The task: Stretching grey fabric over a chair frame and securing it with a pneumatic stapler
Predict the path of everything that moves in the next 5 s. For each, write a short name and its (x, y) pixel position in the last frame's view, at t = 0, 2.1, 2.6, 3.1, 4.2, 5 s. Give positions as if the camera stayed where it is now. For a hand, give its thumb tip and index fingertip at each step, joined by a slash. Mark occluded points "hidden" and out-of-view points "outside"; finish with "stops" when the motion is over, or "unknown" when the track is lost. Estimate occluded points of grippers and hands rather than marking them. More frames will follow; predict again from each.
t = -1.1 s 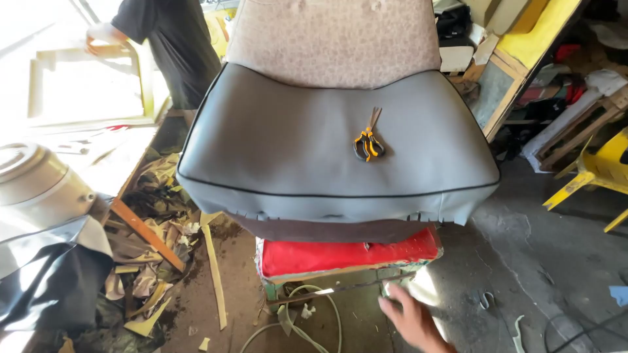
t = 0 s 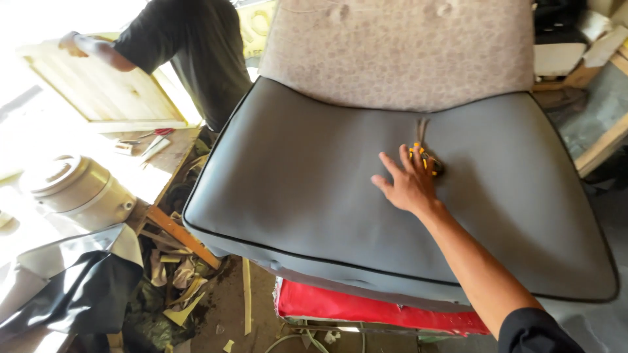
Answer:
grey vinyl seat cover: (378, 211) (309, 275) (308, 306) (305, 325) (310, 305) (314, 291)
right hand: (376, 178)/(380, 158) (322, 282)/(321, 282) (318, 290)/(321, 292) (312, 303)/(313, 290) (304, 288)/(309, 247) (307, 273)/(337, 255)

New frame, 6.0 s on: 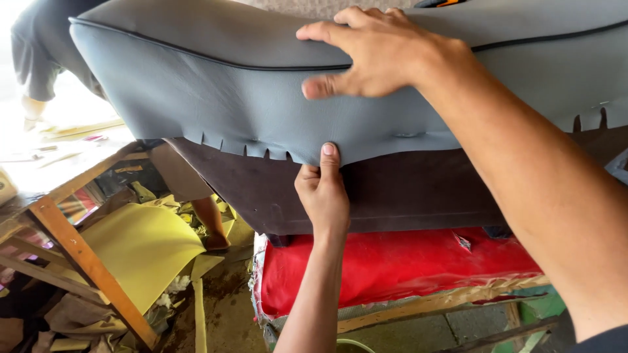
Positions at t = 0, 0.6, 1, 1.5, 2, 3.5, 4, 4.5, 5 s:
grey vinyl seat cover: (329, 83) (325, 87) (343, 84) (347, 82) (341, 83) (339, 82) (340, 84) (342, 88) (345, 94)
left hand: (326, 146)/(321, 186) (323, 151)/(316, 188) (328, 155)/(337, 171) (324, 172)/(341, 182) (351, 345)/(361, 351) unknown
right hand: (303, 90)/(298, 28) (297, 82)/(301, 57) (346, 148)/(358, 179) (337, 145)/(343, 178) (336, 148)/(352, 185) (331, 144)/(329, 167) (330, 146)/(327, 165) (331, 146)/(328, 164) (335, 147)/(352, 184)

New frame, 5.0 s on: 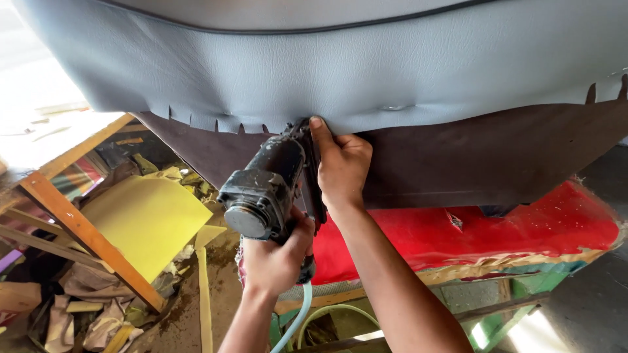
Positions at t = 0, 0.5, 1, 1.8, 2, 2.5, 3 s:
grey vinyl seat cover: (324, 59) (321, 80) (327, 74) (329, 74) (331, 73) (343, 70) (343, 73)
black pneumatic stapler: (273, 184) (279, 177) (281, 177) (303, 178) (304, 174) (318, 185) (329, 178)
left hand: (308, 224)/(304, 230) (308, 215)/(311, 239) (311, 212)/(324, 215) (328, 216)/(336, 234) (333, 210)/(339, 221) (347, 219)/(354, 240) (354, 218)/(365, 237)
right hand: (315, 119)/(332, 160) (316, 122)/(318, 156) (336, 112)/(348, 149) (340, 123)/(334, 140) (339, 118)/(341, 152) (366, 121)/(363, 136) (365, 121)/(361, 137)

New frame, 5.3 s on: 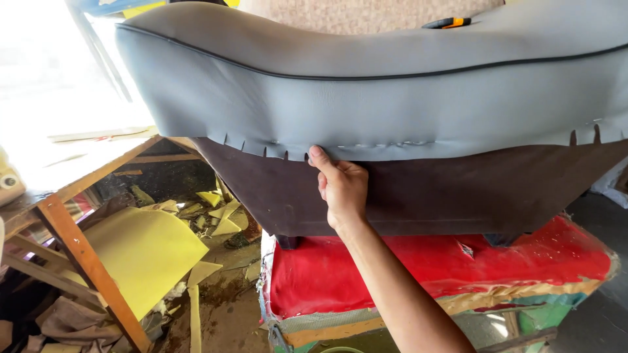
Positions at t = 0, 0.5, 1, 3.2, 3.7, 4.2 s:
grey vinyl seat cover: (358, 90) (351, 97) (345, 109) (343, 128) (322, 122) (326, 127)

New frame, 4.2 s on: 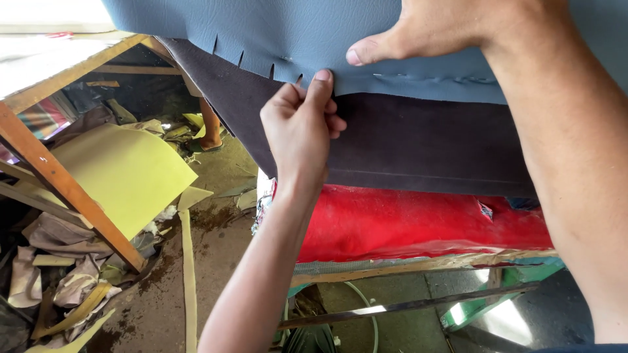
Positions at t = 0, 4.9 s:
grey vinyl seat cover: (363, 39) (319, 47)
right hand: (347, 58)/(397, 33) (326, 85)/(324, 105)

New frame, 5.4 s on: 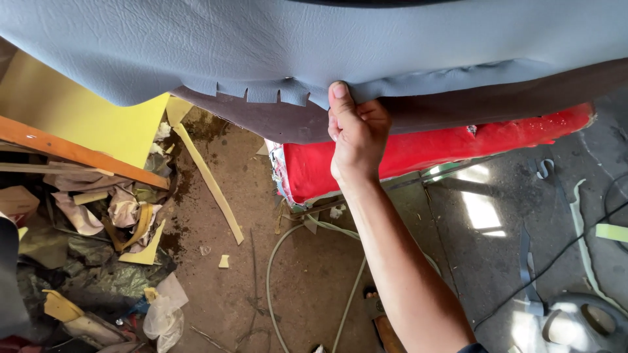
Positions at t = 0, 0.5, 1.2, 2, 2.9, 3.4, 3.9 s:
grey vinyl seat cover: (324, 44) (324, 44) (319, 48) (307, 47) (321, 44) (324, 50) (336, 42)
black pneumatic stapler: hidden (285, 256) (333, 181) (337, 170) (336, 174) (357, 170) (355, 164)
right hand: (338, 83)/(335, 109) (340, 84)/(349, 126) (342, 91)/(339, 100) (342, 84)/(342, 112) (355, 83)/(357, 117) (362, 92)/(365, 120) (373, 82)/(371, 115)

